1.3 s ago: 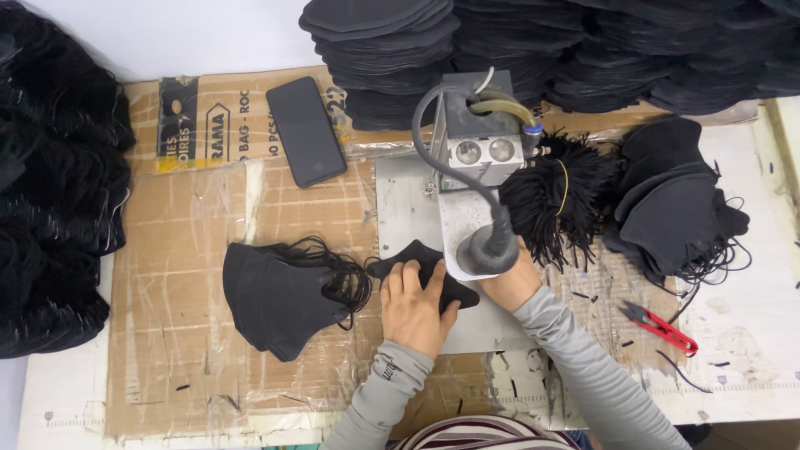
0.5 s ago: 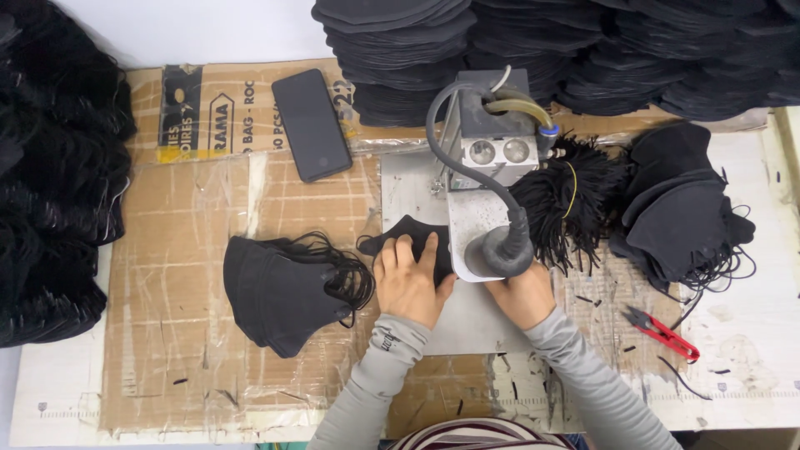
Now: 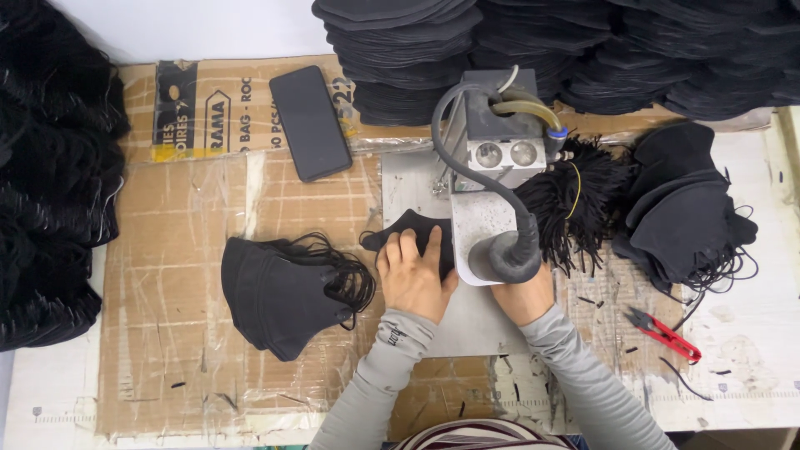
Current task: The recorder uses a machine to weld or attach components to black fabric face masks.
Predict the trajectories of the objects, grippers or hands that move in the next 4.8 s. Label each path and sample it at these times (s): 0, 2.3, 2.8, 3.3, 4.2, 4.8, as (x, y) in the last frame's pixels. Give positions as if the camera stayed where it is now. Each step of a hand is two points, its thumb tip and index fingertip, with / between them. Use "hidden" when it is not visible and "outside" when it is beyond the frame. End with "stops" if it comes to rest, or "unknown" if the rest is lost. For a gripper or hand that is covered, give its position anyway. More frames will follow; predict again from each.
black fabric face mask: (418, 241) hidden hidden hidden (283, 286) (283, 286)
black fabric face mask: (685, 228) (672, 203) (557, 247) (452, 288) (429, 265) (424, 264)
right hand: (493, 269)/(490, 253) (621, 236)/(632, 221) unknown

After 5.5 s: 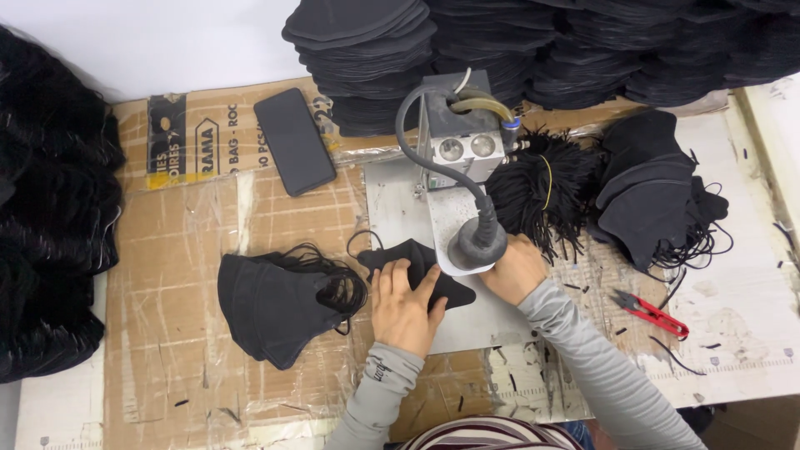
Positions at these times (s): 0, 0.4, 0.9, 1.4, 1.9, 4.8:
black fabric face mask: (416, 271) (409, 263) (402, 247) (404, 245) (403, 243) hidden
left hand: (444, 302)/(436, 266) (440, 292)/(432, 256) (436, 276)/(424, 241) stops
right hand: (478, 260)/(485, 254) (500, 275)/(491, 273) (483, 268)/(481, 251) (485, 262)/(485, 250) (483, 259)/(482, 247) outside

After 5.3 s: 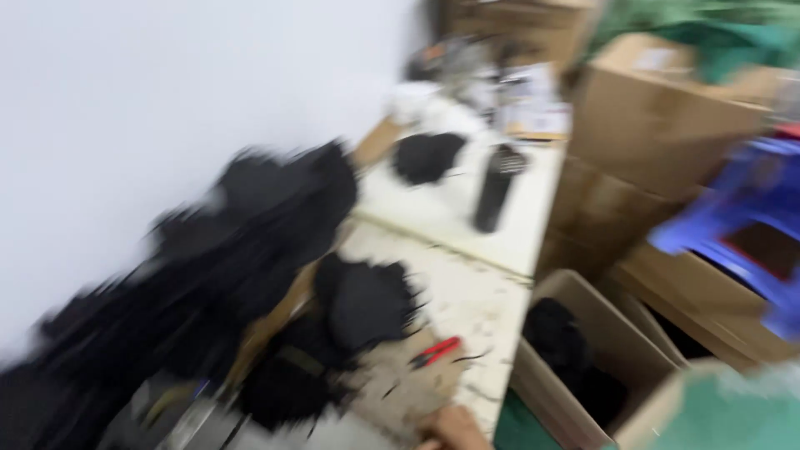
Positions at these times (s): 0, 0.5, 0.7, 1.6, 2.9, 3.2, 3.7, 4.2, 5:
black fabric face mask: (371, 304) (383, 288) (380, 268) outside outside outside outside outside outside
black elastic ear loop: hidden hidden hidden (335, 410) hidden hidden outside outside outside
right hand: (509, 440)/(510, 438) (398, 328)/(389, 300) (399, 302)/(393, 285) (346, 411)/(337, 408) outside outside outside outside (353, 449)/(337, 442)

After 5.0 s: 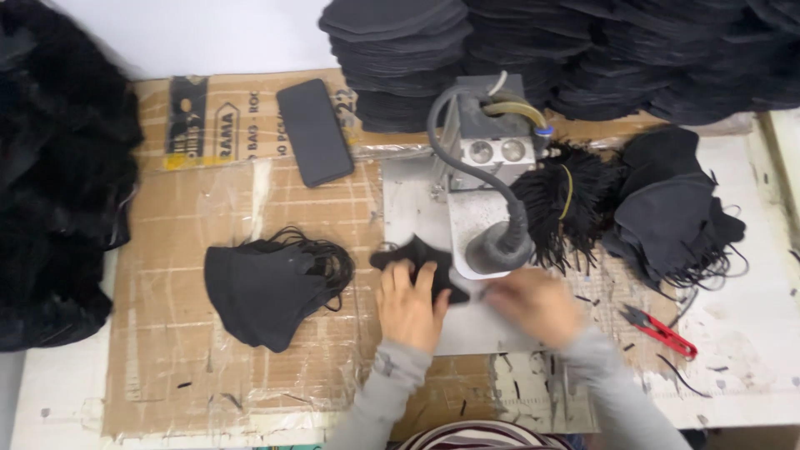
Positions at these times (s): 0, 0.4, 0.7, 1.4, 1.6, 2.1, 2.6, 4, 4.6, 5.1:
black fabric face mask: (419, 269) (295, 271) (264, 283) (280, 295) (280, 295) (280, 295) (280, 295) (280, 295) (280, 295) hidden
black fabric face mask: (672, 225) (691, 216) (688, 218) (459, 311) (439, 305) (432, 304) (430, 284) (418, 254) (422, 250) (298, 271)
black elastic ear loop: hidden hidden hidden (525, 215) (536, 231) (482, 313) hidden hidden hidden hidden
left hand: (442, 292)/(431, 261) (299, 289)/(291, 260) (297, 298)/(282, 280) (441, 353)/(442, 335) (458, 323)/(437, 309) (434, 321)/(439, 293) (461, 315)/(449, 275) (453, 284)/(439, 245) (453, 281)/(436, 241) (302, 294)/(283, 261)
right hand: (511, 285)/(508, 267) (657, 250)/(689, 233) (671, 251)/(675, 249) (523, 219)/(523, 211) (531, 225)/(533, 217) (483, 322)/(480, 320) (479, 277)/(477, 260) (489, 279)/(492, 261) (516, 276)/(520, 264) (677, 257)/(702, 239)

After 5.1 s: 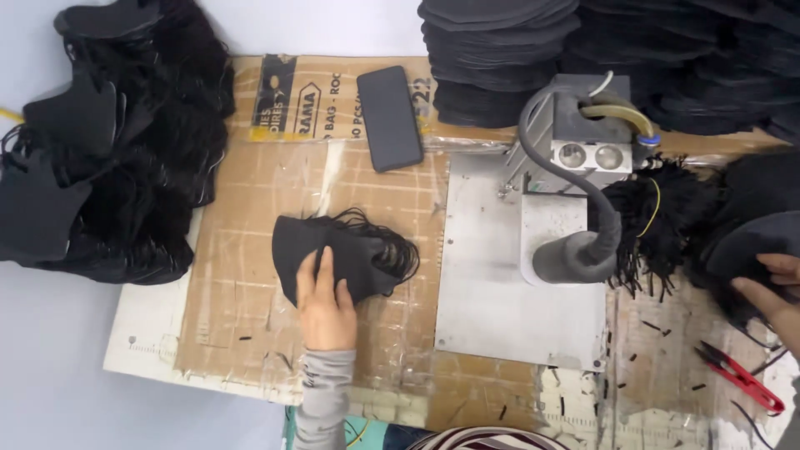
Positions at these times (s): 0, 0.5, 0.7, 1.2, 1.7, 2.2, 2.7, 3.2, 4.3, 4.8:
black fabric face mask: (340, 260) (333, 276) (330, 283) stops
black fabric face mask: (762, 260) (746, 227) outside (514, 308) (489, 291) (486, 284) (481, 283) (484, 281) (472, 258) (467, 255)
black elastic ear loop: hidden hidden hidden hidden (594, 226) (537, 292) hidden hidden (545, 316) hidden
right hand: (735, 287)/(767, 271) (697, 258)/(707, 244) (716, 296)/(723, 294) (582, 267)/(584, 261) (588, 228)/(593, 221) (542, 298)/(539, 288) (516, 286)/(520, 268) (515, 288)/(521, 264) (556, 318)/(542, 310) (522, 291)/(527, 270)

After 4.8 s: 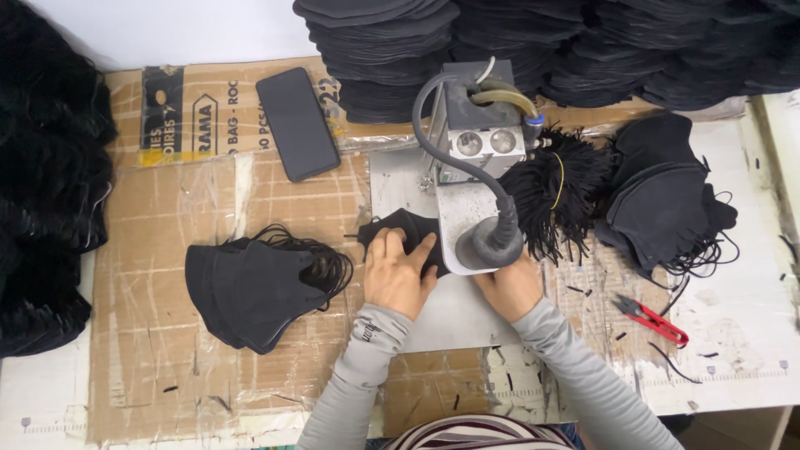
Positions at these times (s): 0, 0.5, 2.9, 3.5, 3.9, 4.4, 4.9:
black fabric face mask: (410, 240) (409, 237) (251, 269) (259, 277) stops
black fabric face mask: (666, 216) (666, 216) (664, 203) (703, 190) (489, 301) (423, 274) (420, 266)
black elastic ear loop: hidden hidden hidden hidden hidden (522, 283) (491, 262)
left hand: (434, 270)/(432, 234) (431, 268)/(430, 233) (258, 294)/(229, 281) (427, 304)/(428, 284) (449, 330)/(452, 318) (440, 299)/(429, 277) (450, 300)/(433, 255)
right hand: (474, 268)/(477, 246) (475, 264)/(473, 248) (637, 236)/(663, 212) (667, 219)/(674, 215) (532, 316)/(533, 307) (511, 280)/(510, 272) (474, 257)/(476, 245)

